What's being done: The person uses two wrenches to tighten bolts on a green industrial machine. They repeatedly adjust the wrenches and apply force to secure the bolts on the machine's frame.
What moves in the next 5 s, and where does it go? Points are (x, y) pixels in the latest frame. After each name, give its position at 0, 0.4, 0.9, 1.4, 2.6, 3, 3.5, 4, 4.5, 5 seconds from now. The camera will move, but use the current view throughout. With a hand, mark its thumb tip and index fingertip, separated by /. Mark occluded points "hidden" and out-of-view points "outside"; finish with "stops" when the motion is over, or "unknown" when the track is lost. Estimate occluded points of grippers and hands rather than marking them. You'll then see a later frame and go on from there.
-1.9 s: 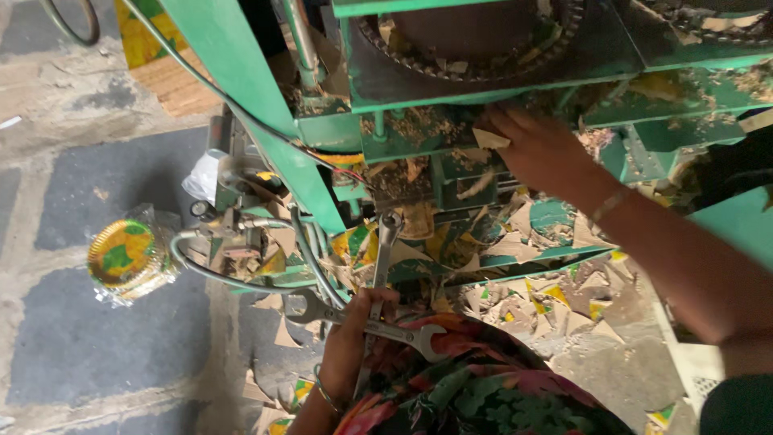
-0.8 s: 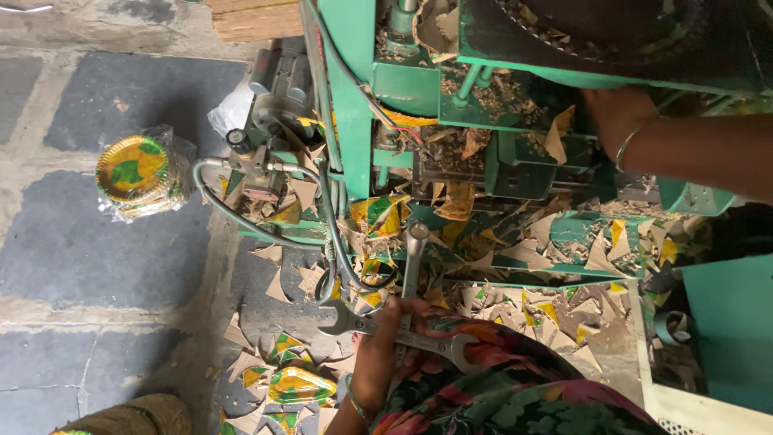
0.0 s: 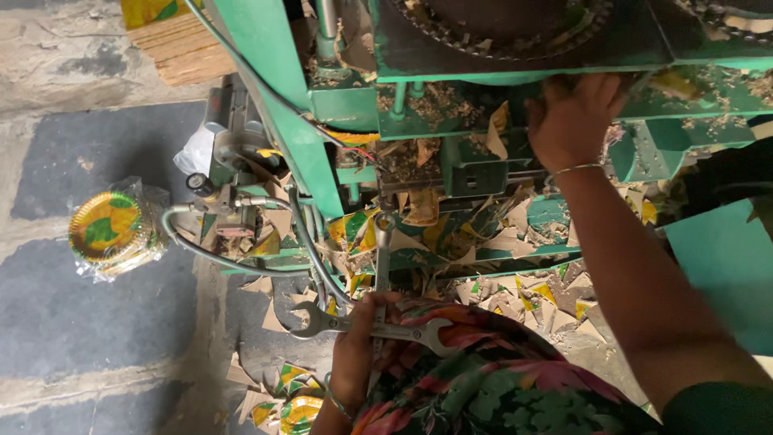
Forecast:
silver open-end wrench: (372, 327) (355, 320) (340, 317) (384, 269) (708, 22) (761, 19) stops
long silver ring wrench: (379, 302) (367, 296) (353, 292) (406, 250) (614, 239) (640, 214) (644, 220) (641, 230) (631, 239) (635, 232)
left hand: (361, 297)/(395, 300) (351, 289)/(385, 294) (337, 287)/(369, 290) (398, 243)/(417, 234) (621, 202)/(627, 190) (637, 190)/(635, 179) (515, 82)/(489, 70) (508, 85)/(489, 72) (493, 91)/(477, 75) (498, 100)/(477, 81)
right hand: (535, 108)/(550, 87) (528, 61)/(572, 37) (525, 68)/(572, 45) (423, 326)/(425, 274) (695, 48)/(686, 27) (659, 276)/(621, 245) (696, 266)/(671, 234) (676, 276)/(661, 247) (663, 277)/(646, 257) (675, 275)/(655, 252)

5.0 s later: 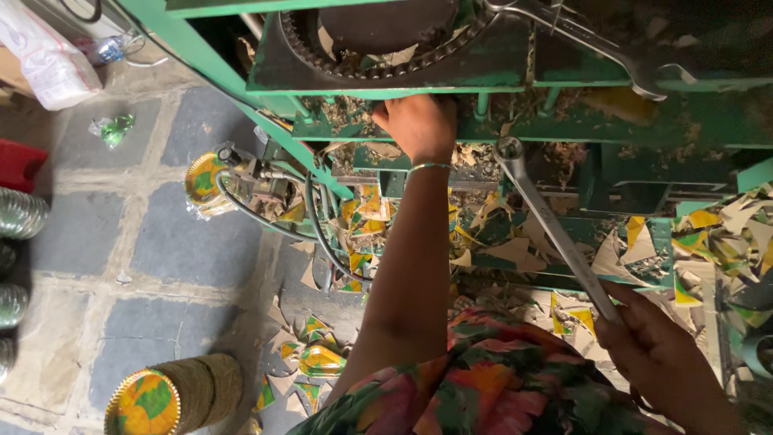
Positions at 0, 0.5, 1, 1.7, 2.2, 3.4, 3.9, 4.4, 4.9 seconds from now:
silver open-end wrench: (586, 40) (586, 40) (586, 40) (586, 40) (586, 40) (411, 275) (397, 263) (499, 203) (485, 179)
long silver ring wrench: (580, 268) (546, 265) (544, 259) (556, 275) (573, 271) (564, 251) (397, 271) (248, 247) (276, 252)
left hand: (446, 105)/(422, 85) (442, 89)/(433, 88) (444, 90)/(431, 77) (441, 100)/(426, 82) (506, 158)/(507, 134) (431, 295)/(447, 287) (427, 281)/(441, 290) (278, 256)/(267, 242) (283, 262)/(272, 229)
right hand: (602, 327)/(603, 296) (572, 321)/(572, 289) (558, 304)/(561, 277) (567, 324)/(569, 298) (588, 318)/(592, 292) (588, 306)/(582, 282) (427, 313)/(431, 289) (554, 255)/(538, 208) (523, 215)/(527, 180)

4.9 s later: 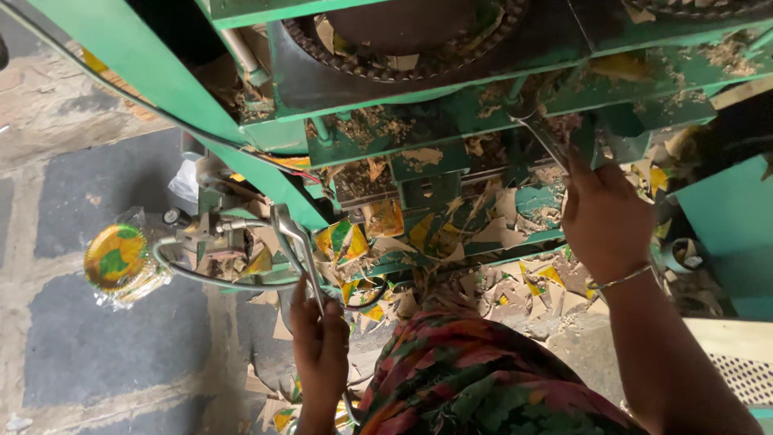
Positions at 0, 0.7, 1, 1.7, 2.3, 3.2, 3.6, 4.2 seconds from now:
silver open-end wrench: (558, 155) (549, 161) (550, 163) (522, 178) (764, 151) (536, 128) (524, 123) (606, 182)
long silver ring wrench: (319, 302) (394, 323) (449, 292) (505, 254) (534, 269) (576, 284) (551, 289) (502, 233)
left hand: (334, 310)/(303, 278) (402, 332)/(406, 297) (464, 310)/(476, 265) (512, 265)/(503, 231) (543, 278)/(534, 250) (595, 289)/(559, 270) (570, 294)/(532, 276) (512, 221)/(495, 194)
right hand: (571, 184)/(570, 150) (546, 193)/(560, 167) (550, 193)/(560, 162) (552, 164)/(557, 193) outside (624, 140)/(602, 116) (610, 134)/(575, 101) (648, 207)/(637, 182)

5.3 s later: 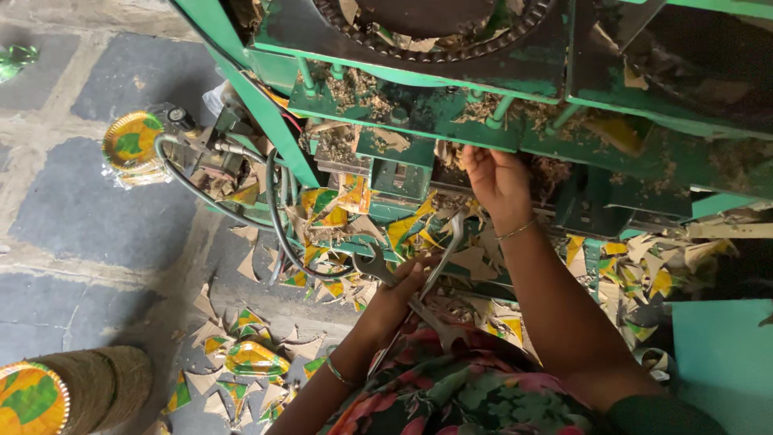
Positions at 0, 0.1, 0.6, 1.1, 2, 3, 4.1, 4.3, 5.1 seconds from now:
silver open-end wrench: (411, 300) (406, 302) (421, 285) (518, 250) (531, 197) (516, 233) (446, 243) (549, 188) (523, 174)
long silver ring wrench: (422, 294) (418, 297) (425, 288) (441, 273) (387, 312) (382, 305) (397, 296) stops
left hand: (419, 267)/(442, 261) (415, 269)/(436, 262) (432, 255)/(451, 258) (467, 237)/(465, 247) (398, 298)/(398, 290) (394, 298)/(395, 285) (410, 297)/(414, 283) (409, 292)/(408, 273) (408, 289)/(407, 272)
right hand: (495, 134)/(488, 131) (500, 136)/(490, 129) (507, 199)/(512, 179) (534, 292)/(519, 292) (550, 213)/(532, 206) (541, 270)/(530, 249) (465, 261)/(456, 236) (557, 209)/(550, 197) (527, 188)/(518, 190)

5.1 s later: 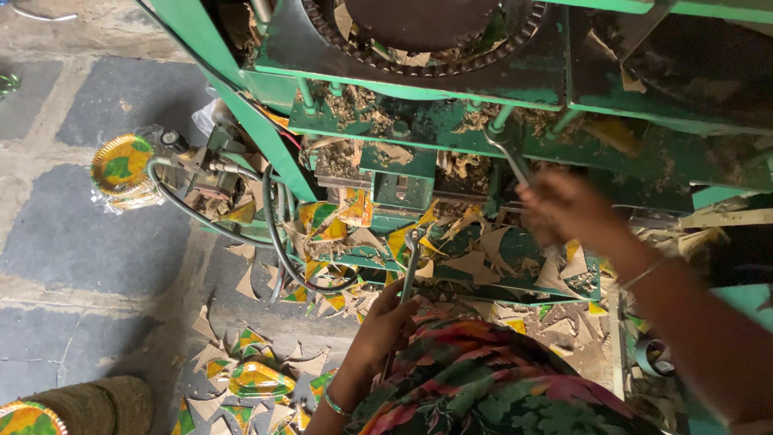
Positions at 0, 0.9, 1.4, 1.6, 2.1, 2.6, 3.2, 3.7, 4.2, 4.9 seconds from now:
silver open-end wrench: (525, 179) (527, 190) (541, 201) (541, 191) (517, 202) (442, 245) (434, 283) (419, 314) (405, 326) (419, 316)
long silver ring wrench: (402, 304) (440, 284) (424, 299) (412, 304) (425, 306) (411, 289) (397, 294) (432, 301) (408, 311) (424, 308)
left hand: (417, 301)/(414, 282) (445, 274)/(453, 255) (434, 282)/(437, 261) (423, 296)/(424, 270) (439, 300)/(442, 278) (431, 306)/(434, 283) (411, 290)/(412, 263) (418, 283)/(451, 299) (395, 296)/(428, 306) (414, 287)/(440, 301)
right hand: (530, 193)/(521, 195) (538, 205)/(522, 224) (548, 222)/(552, 202) (547, 204)/(551, 187) (514, 213)/(506, 202) (421, 237)/(414, 267) (448, 305)/(443, 279) (502, 148)/(484, 154) (497, 138)/(490, 138) (495, 132)/(494, 144)

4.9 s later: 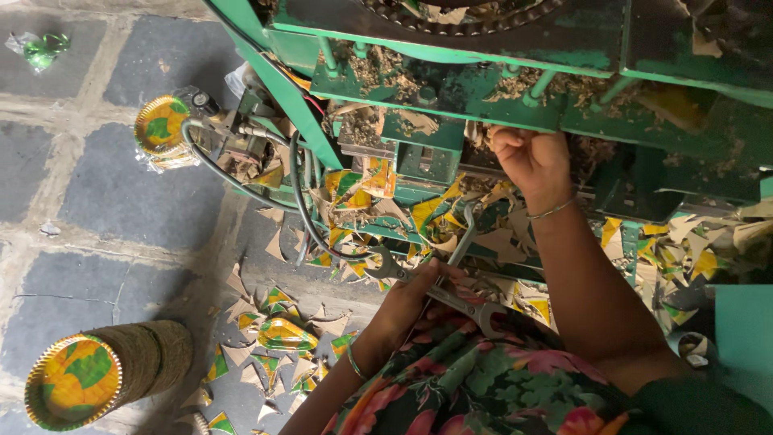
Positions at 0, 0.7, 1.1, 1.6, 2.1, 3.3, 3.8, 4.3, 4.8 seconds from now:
silver open-end wrench: (435, 291) (441, 289) (447, 288) (484, 261) (648, 180) (603, 168) (623, 158) (612, 153) (607, 158)
long silver ring wrench: (441, 284) (447, 277) (452, 280) (468, 259) (468, 244) (483, 236) (507, 227) (507, 227) (492, 229)
left hand: (432, 262)/(458, 278) (438, 260)/(464, 279) (447, 259)/(471, 279) (488, 230)/(501, 243) (467, 216)/(485, 201) (473, 188)/(518, 182) (494, 162)/(536, 151) (501, 171)/(490, 144) (497, 185)/(488, 151)
right hand: (533, 101)/(531, 114) (537, 120)/(531, 111) (538, 118)/(535, 112) (505, 306)/(506, 285) (676, 205)/(692, 206) (619, 200)/(624, 170) (638, 186)/(642, 155) (628, 186)/(633, 153) (624, 192)/(629, 158)

